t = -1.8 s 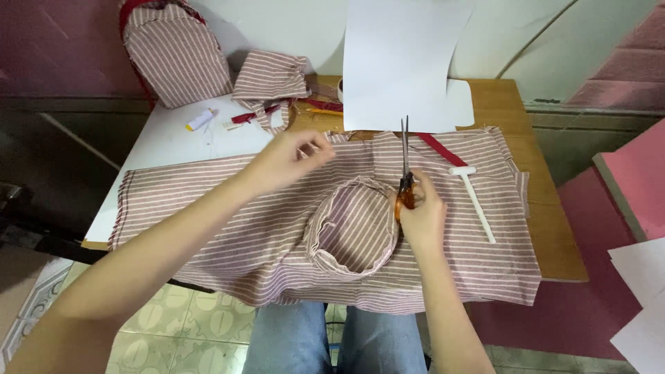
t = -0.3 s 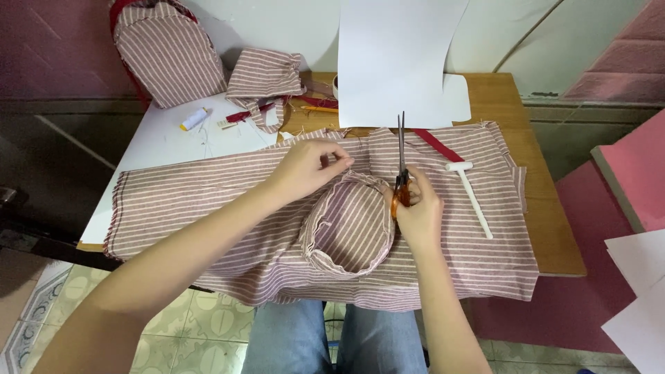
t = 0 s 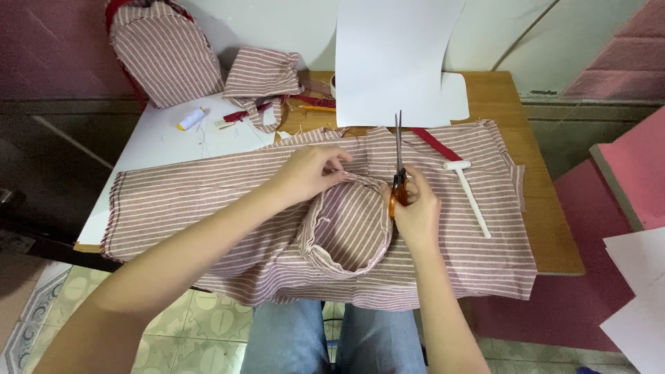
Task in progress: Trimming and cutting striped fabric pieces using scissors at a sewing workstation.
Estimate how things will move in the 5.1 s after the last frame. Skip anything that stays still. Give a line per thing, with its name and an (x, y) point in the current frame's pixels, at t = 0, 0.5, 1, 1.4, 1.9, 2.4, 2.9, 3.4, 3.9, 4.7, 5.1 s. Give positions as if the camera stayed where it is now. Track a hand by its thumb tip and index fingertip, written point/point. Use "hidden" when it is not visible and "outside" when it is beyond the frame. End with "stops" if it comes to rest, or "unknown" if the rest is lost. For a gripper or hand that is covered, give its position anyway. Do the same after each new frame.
orange-handled scissors: (400, 171) (402, 172) (402, 171) (401, 170) (418, 170) (418, 170) (414, 171) (414, 171) (437, 274) (360, 332) (357, 325)
round striped fabric pouch: (347, 225) (348, 227) (347, 226) (349, 226) (347, 223) (347, 223) (349, 225) (344, 225) (337, 224) (345, 218) (329, 213)
left hand: (342, 180)/(350, 165) (355, 191)/(365, 177) (367, 167)/(370, 165) (363, 171)/(368, 165) (325, 219)/(327, 191) (307, 247)/(307, 237) (308, 266)/(312, 261) (285, 274)/(287, 280) (333, 306)/(334, 292) (320, 254)/(327, 239) (290, 247)/(298, 230)
right hand: (382, 188)/(402, 169) (380, 190)/(401, 168) (382, 187)/(402, 167) (382, 188)/(402, 167) (390, 180)/(417, 159) (389, 180)/(415, 156) (388, 184)/(411, 161) (387, 184)/(412, 162) (415, 280)/(419, 268) (342, 355)/(341, 341) (335, 347)/(332, 335)

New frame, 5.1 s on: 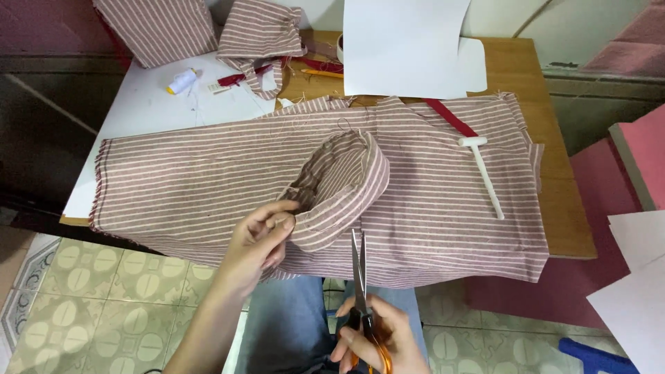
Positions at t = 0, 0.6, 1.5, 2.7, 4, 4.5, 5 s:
orange-handled scissors: (362, 306) (439, 270) (434, 250) (414, 283) (451, 294) (411, 274) (439, 285)
round striped fabric pouch: (335, 190) (342, 218) (350, 223) (350, 215) (354, 206) stops
left hand: (292, 225)/(301, 207) (287, 237)/(296, 228) (312, 255)/(322, 246) (318, 240)/(328, 231) (324, 236)/(333, 225) (327, 240)/(336, 233) (329, 246)/(337, 235)
right hand: (339, 329)/(335, 316) (371, 276)/(409, 258) (384, 257)/(413, 248) (371, 267)/(386, 270) (400, 275)/(435, 269) (381, 256)/(401, 255) (393, 268)/(418, 269)

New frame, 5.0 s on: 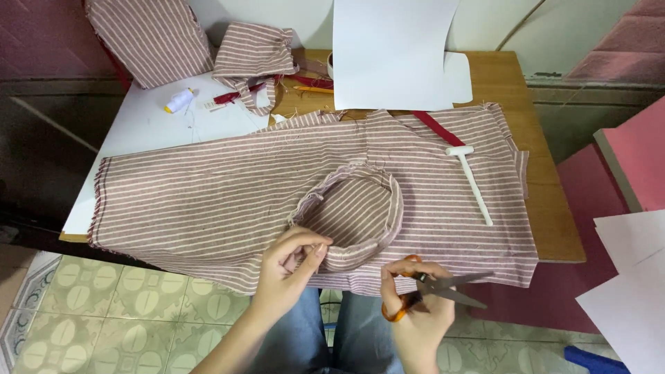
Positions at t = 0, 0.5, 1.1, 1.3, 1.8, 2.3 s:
orange-handled scissors: (430, 287) (437, 307) (434, 315) (437, 314) (438, 316) (441, 297)
left hand: (324, 252)/(331, 241) (321, 287)/(316, 274) (369, 283)/(374, 266) (368, 279)/(370, 271) (378, 301)/(379, 303) (382, 312)/(384, 309)
right hand: (386, 272)/(410, 272) (390, 297)/(417, 293) (390, 310)/(413, 304) (392, 312)/(415, 304) (389, 311)/(414, 304) (388, 313)/(411, 297)

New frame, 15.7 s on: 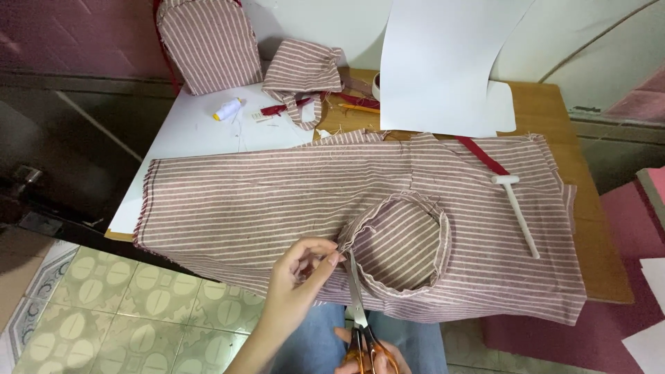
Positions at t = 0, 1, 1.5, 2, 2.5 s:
orange-handled scissors: (359, 318) (433, 322) (474, 324) (488, 302) (476, 286)
round striped fabric pouch: (397, 245) (399, 244) (404, 243) (407, 235) (337, 194)
left hand: (336, 261)/(339, 249) (360, 291)/(323, 237) (404, 300)/(373, 238) (397, 294)/(366, 227) (317, 240)/(299, 199)

